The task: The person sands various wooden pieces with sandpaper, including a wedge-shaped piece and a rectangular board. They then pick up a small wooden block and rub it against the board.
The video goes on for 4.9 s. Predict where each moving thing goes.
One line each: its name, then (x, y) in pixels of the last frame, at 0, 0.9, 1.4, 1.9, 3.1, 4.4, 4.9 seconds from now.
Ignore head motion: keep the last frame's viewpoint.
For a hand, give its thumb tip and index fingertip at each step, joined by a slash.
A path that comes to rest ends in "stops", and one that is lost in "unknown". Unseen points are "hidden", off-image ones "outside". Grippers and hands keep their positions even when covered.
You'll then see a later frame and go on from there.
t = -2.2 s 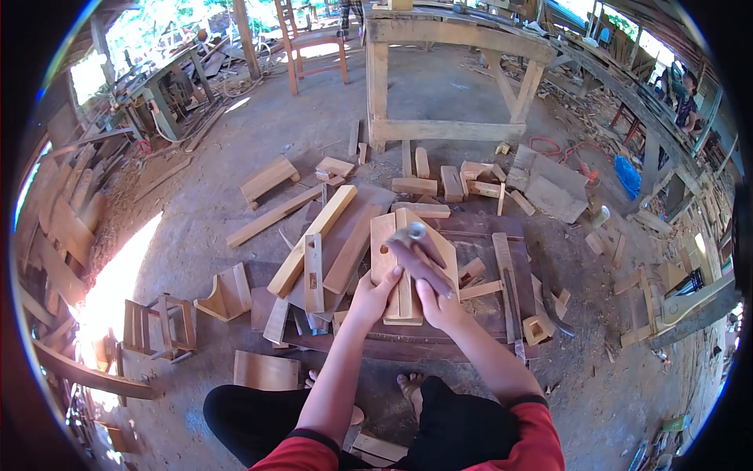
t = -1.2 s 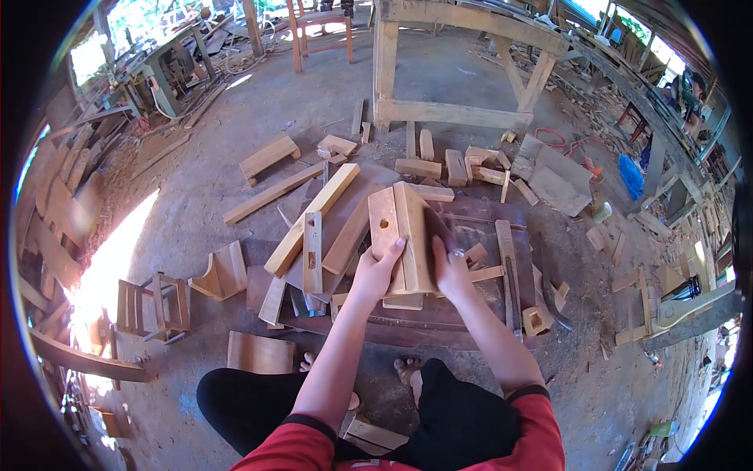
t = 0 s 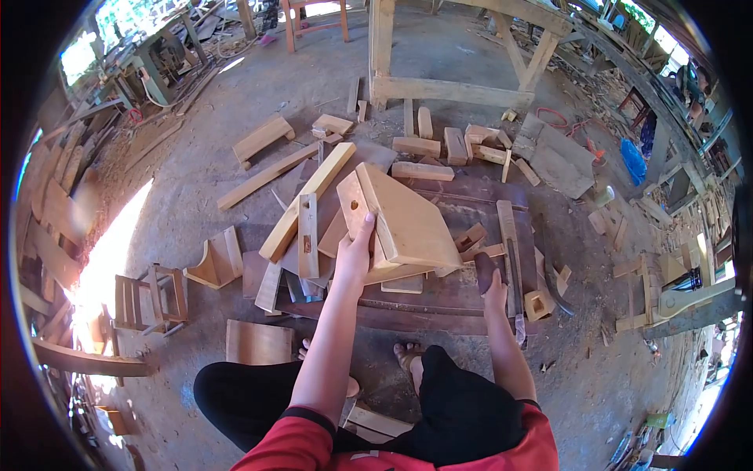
folded dark sandpaper: (485, 272) (500, 293) (509, 298) (503, 293) (539, 302) hidden hidden
rectangular wooden board with feet: (398, 224) (348, 203) (304, 200) (311, 207) (318, 207) stops
long thin wooden strip: (482, 252) (482, 252) (482, 252) (482, 252) (446, 269) (391, 269) (394, 269)
left hand: (366, 215)/(371, 229) (280, 236)/(299, 220) (262, 240)/(281, 227) (286, 253)/(315, 269) (370, 300)/(368, 288) (340, 309)/(334, 302) (273, 307)/(247, 297)
right hand: (497, 269)/(493, 274) (517, 290)/(509, 291) (526, 295)/(517, 297) (521, 293)/(512, 297) (556, 307)/(544, 306) (463, 219)/(467, 222) (486, 244)/(492, 249)

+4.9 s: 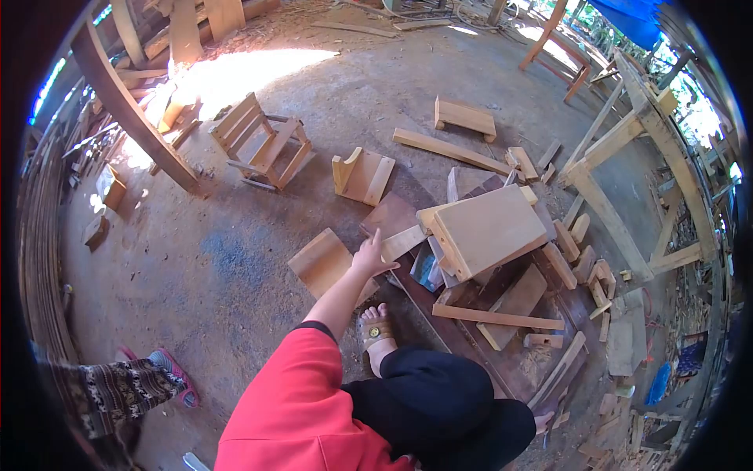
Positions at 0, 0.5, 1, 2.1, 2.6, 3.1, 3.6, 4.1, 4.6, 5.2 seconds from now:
folded dark sandpaper: hidden hidden hidden (571, 380) (545, 271) (538, 284) (542, 287) (541, 280) (534, 275) (536, 288)
pale wedge-shaped wood piece: (404, 241) (381, 235) (320, 237) (538, 288) (524, 256) (518, 260) stops
left hand: (395, 264)/(379, 235) (353, 258)/(342, 236) (282, 258)/(265, 234) (521, 296)/(535, 258) (526, 265)/(528, 230) (517, 266)/(511, 242) (523, 275)/(520, 249) stops
right hand: (570, 360)/(564, 364) (565, 384)/(560, 390) (543, 425)/(541, 430) (578, 388)/(573, 389) (547, 280)/(541, 274) (535, 281)/(532, 278) (538, 283)/(533, 280) (537, 278)/(532, 273) (533, 282)/(530, 274) (533, 292)/(531, 289)

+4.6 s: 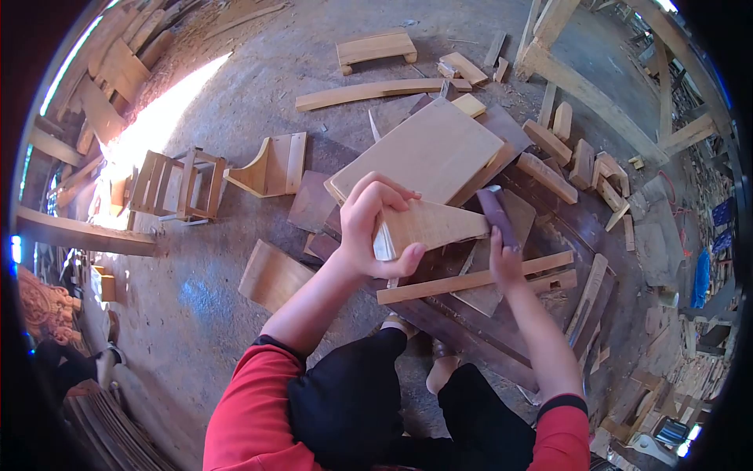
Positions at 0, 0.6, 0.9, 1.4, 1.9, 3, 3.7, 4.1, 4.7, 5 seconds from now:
folded dark sandpaper: (497, 217) (512, 229) (508, 225) (514, 226) (512, 232) (586, 287) (580, 287) (582, 279) (585, 271) (578, 287)
pale wedge-shaped wood piece: (426, 226) (431, 232) (422, 223) (420, 231) (426, 232) (566, 274) (589, 294) (587, 284) (604, 288) (594, 291)
left hand: (423, 246)/(402, 208) (422, 254)/(401, 216) (413, 245)/(393, 206) (412, 258)/(391, 215) (414, 259)/(395, 216) (540, 290)/(532, 251) (562, 308)/(586, 247) (572, 299)/(582, 204) (580, 314)/(557, 171) (578, 331)/(559, 182)
right hand: (496, 229)/(492, 216) (507, 238)/(507, 230) (505, 234)/(506, 223) (510, 229)/(508, 222) (504, 242)/(503, 235) (585, 291)/(584, 287) (581, 296)/(579, 293) (577, 305)/(574, 282) (573, 302)/(582, 279) (570, 294)/(567, 289)

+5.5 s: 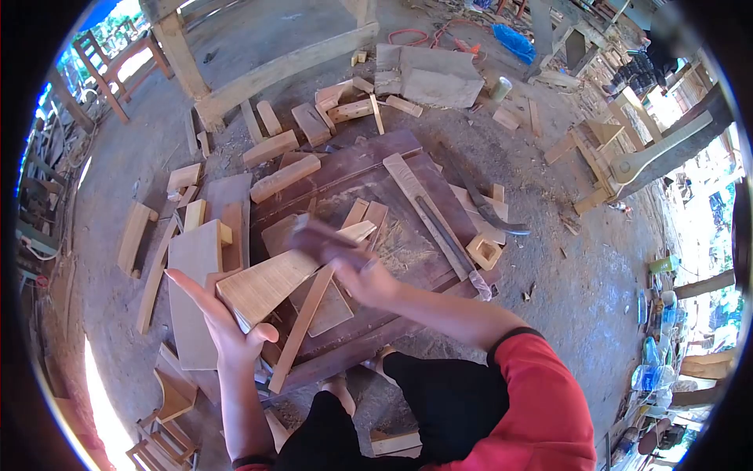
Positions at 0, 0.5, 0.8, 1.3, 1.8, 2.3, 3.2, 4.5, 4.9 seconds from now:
folded dark sandpaper: (326, 244) (295, 272) (327, 230) (392, 226) (409, 218) (381, 218) (337, 237) (306, 266) (375, 227)
pale wedge-shaped wood piece: (288, 274) (288, 281) (288, 280) (287, 282) (302, 274) (314, 280) (317, 297) (309, 299) (306, 296)
left hand: (282, 340)/(169, 272) (284, 335)/(178, 275) (273, 317)/(178, 277) (270, 354)/(181, 272) (266, 329)/(243, 285) (271, 334)/(278, 307) (287, 347)/(302, 325) (283, 341)/(294, 323) (270, 344)/(290, 324)
right hand: (335, 265)/(323, 252) (308, 289)/(297, 275) (332, 239)/(328, 234) (395, 229)/(401, 237) (418, 216)/(416, 221) (385, 225)/(392, 231) (345, 250)/(354, 252) (321, 274)/(313, 269) (376, 242)/(384, 247)

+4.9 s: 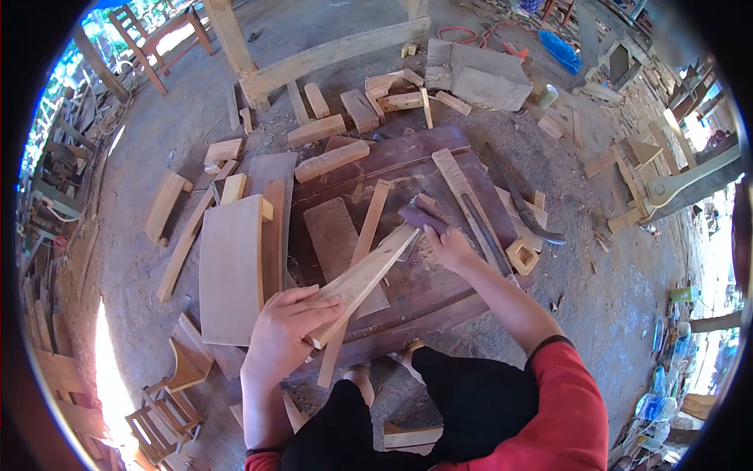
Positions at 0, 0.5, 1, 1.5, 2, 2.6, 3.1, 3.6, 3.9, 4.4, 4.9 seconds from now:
folded dark sandpaper: (424, 219) (401, 229) (416, 223) (418, 214) (333, 263) (356, 231) (460, 206) (517, 282) (532, 297) hidden hidden
pale wedge-shaped wood piece: (359, 280) (329, 277) (323, 268) (329, 273) (328, 274) (352, 271) (361, 265) (319, 281) (221, 311) (226, 331) (221, 322)
left hand: (313, 326)/(339, 307) (284, 307)/(301, 277) (300, 297)/(248, 246) (304, 315)/(261, 253) (327, 307)/(233, 264) (346, 307)/(258, 266) (334, 315)/(289, 266) (269, 358)/(286, 348) (231, 387)/(247, 368) (240, 394)/(263, 376) (272, 427)/(281, 423)
right hand: (424, 234)/(429, 239) (392, 260)/(386, 236) (417, 238)/(417, 226) (418, 225)/(415, 212) (350, 288)/(343, 270) (373, 250)/(373, 245) (459, 207)/(466, 218) (525, 284)/(519, 279) (539, 305)/(534, 304) (550, 331)/(545, 323) (503, 333)/(502, 321)

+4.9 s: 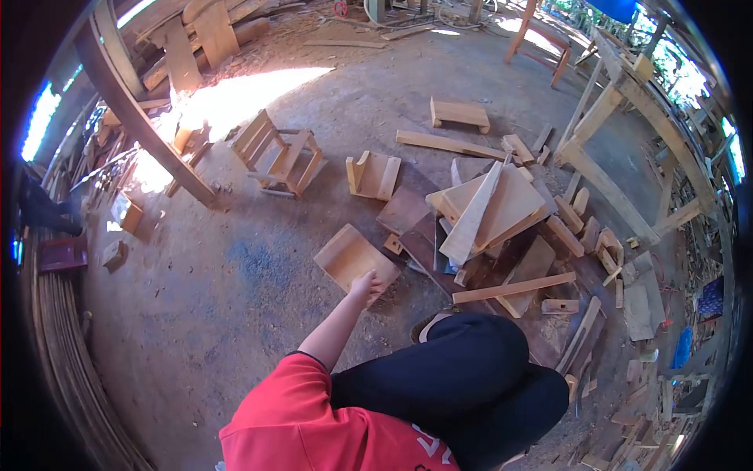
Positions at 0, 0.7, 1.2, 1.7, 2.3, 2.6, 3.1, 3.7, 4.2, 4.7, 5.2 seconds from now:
folded dark sandpaper: hidden (544, 431) (553, 415) (559, 408) (552, 424) (584, 423) (588, 371) (581, 365) (591, 347) (604, 322) (642, 306)
flat tapered wooden board: (580, 333) (580, 333) (580, 333) (580, 333) (580, 333) (580, 333) (580, 333) (584, 329) (579, 337) (593, 310) (580, 279)
metal file with wrapped handle: (579, 351) (579, 351) (579, 351) (570, 368) (572, 387) (582, 387) (545, 411) stops
left hand: (373, 270)/(377, 277) (379, 292)/(379, 296) (434, 260)/(432, 263) (496, 248)/(490, 248) (618, 355)/(619, 349) (567, 339)/(578, 330) (551, 342)/(554, 332) (543, 343)/(544, 331) (573, 356)/(591, 338) (610, 330)/(613, 323) (606, 258)/(597, 256)
right hand: (536, 398)/(536, 396) (540, 429)/(539, 432) (541, 407)/(561, 408) (551, 408)/(556, 410) (560, 421)/(551, 423) (574, 414)/(588, 420) (576, 364)/(589, 364) (568, 362)/(570, 366) (588, 349)/(579, 358) (605, 320)/(594, 327) (640, 299)/(630, 310)

